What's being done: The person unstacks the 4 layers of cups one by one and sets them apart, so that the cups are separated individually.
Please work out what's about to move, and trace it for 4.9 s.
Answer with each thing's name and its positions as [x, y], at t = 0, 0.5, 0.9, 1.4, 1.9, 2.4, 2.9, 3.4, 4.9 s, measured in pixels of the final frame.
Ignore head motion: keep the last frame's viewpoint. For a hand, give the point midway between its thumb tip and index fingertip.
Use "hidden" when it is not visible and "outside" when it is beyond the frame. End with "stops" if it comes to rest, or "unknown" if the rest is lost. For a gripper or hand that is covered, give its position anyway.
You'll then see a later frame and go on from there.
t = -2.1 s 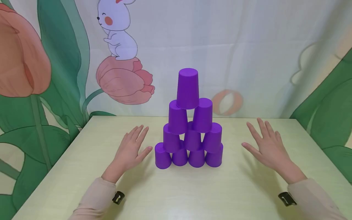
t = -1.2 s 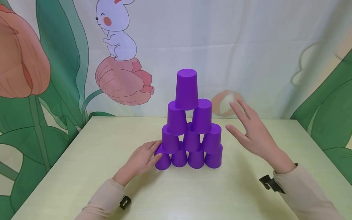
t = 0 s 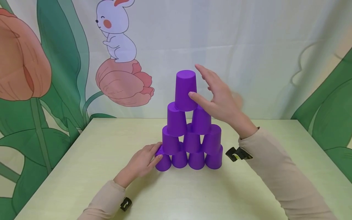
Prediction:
purple plastic cup: [186, 90] [186, 90] [188, 90] [211, 97] [233, 104] [251, 114] [248, 130] [243, 142] [237, 148]
right hand: [192, 83] [185, 82] [187, 83] [211, 92] [234, 101] [250, 110] [245, 124] [238, 133] [235, 128]

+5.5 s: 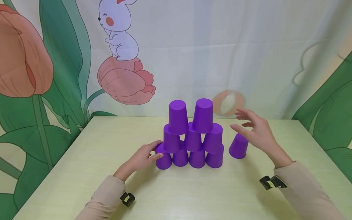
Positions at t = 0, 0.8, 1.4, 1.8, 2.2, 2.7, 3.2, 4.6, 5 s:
purple plastic cup: [203, 116] [203, 116] [203, 116] [204, 116] [209, 116] [221, 118] [234, 120] [259, 134] [262, 136]
right hand: [229, 117] [212, 107] [202, 106] [202, 108] [208, 108] [220, 110] [233, 112] [256, 126] [258, 127]

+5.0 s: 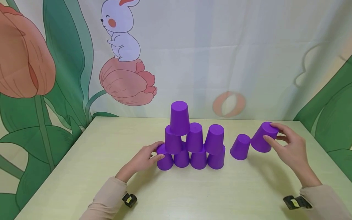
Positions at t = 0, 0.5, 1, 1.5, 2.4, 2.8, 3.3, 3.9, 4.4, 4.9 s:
purple plastic cup: [264, 137] [263, 141] [261, 146] [258, 150] [262, 146] stops
right hand: [260, 128] [257, 132] [255, 137] [254, 141] [254, 133] [247, 132] [235, 129] [225, 127] [215, 121] [208, 115]

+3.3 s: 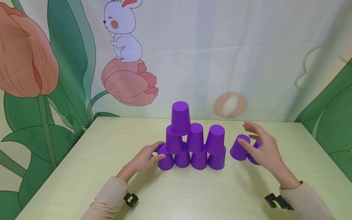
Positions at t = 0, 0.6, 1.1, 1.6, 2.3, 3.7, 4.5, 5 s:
purple plastic cup: [181, 119] [181, 119] [181, 119] [181, 119] [181, 119] [181, 119] [187, 120] [193, 123]
right hand: [236, 130] [225, 127] [216, 121] [208, 115] [196, 108] [177, 111] [183, 111] [190, 115]

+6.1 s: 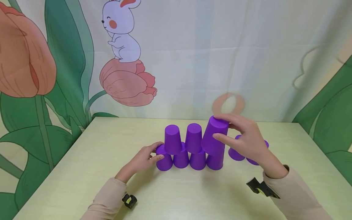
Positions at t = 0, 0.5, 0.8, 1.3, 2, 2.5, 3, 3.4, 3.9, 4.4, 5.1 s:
purple plastic cup: [215, 135] [225, 139] [229, 144] [237, 150] [248, 155] [258, 157] [267, 159] [276, 158] [283, 153] [279, 153] [277, 155]
right hand: [212, 126] [220, 130] [225, 135] [234, 141] [244, 144] [251, 147] [260, 148] [266, 146] [272, 142] [270, 140] [268, 144]

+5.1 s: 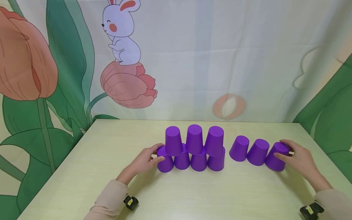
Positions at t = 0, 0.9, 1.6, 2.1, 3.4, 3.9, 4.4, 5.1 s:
purple plastic cup: [215, 141] [215, 141] [215, 141] [215, 141] [214, 141] [222, 142] [234, 144] [247, 148]
right hand: [269, 144] [260, 135] [243, 131] [233, 129] [212, 132] [219, 133] [231, 134] [244, 138]

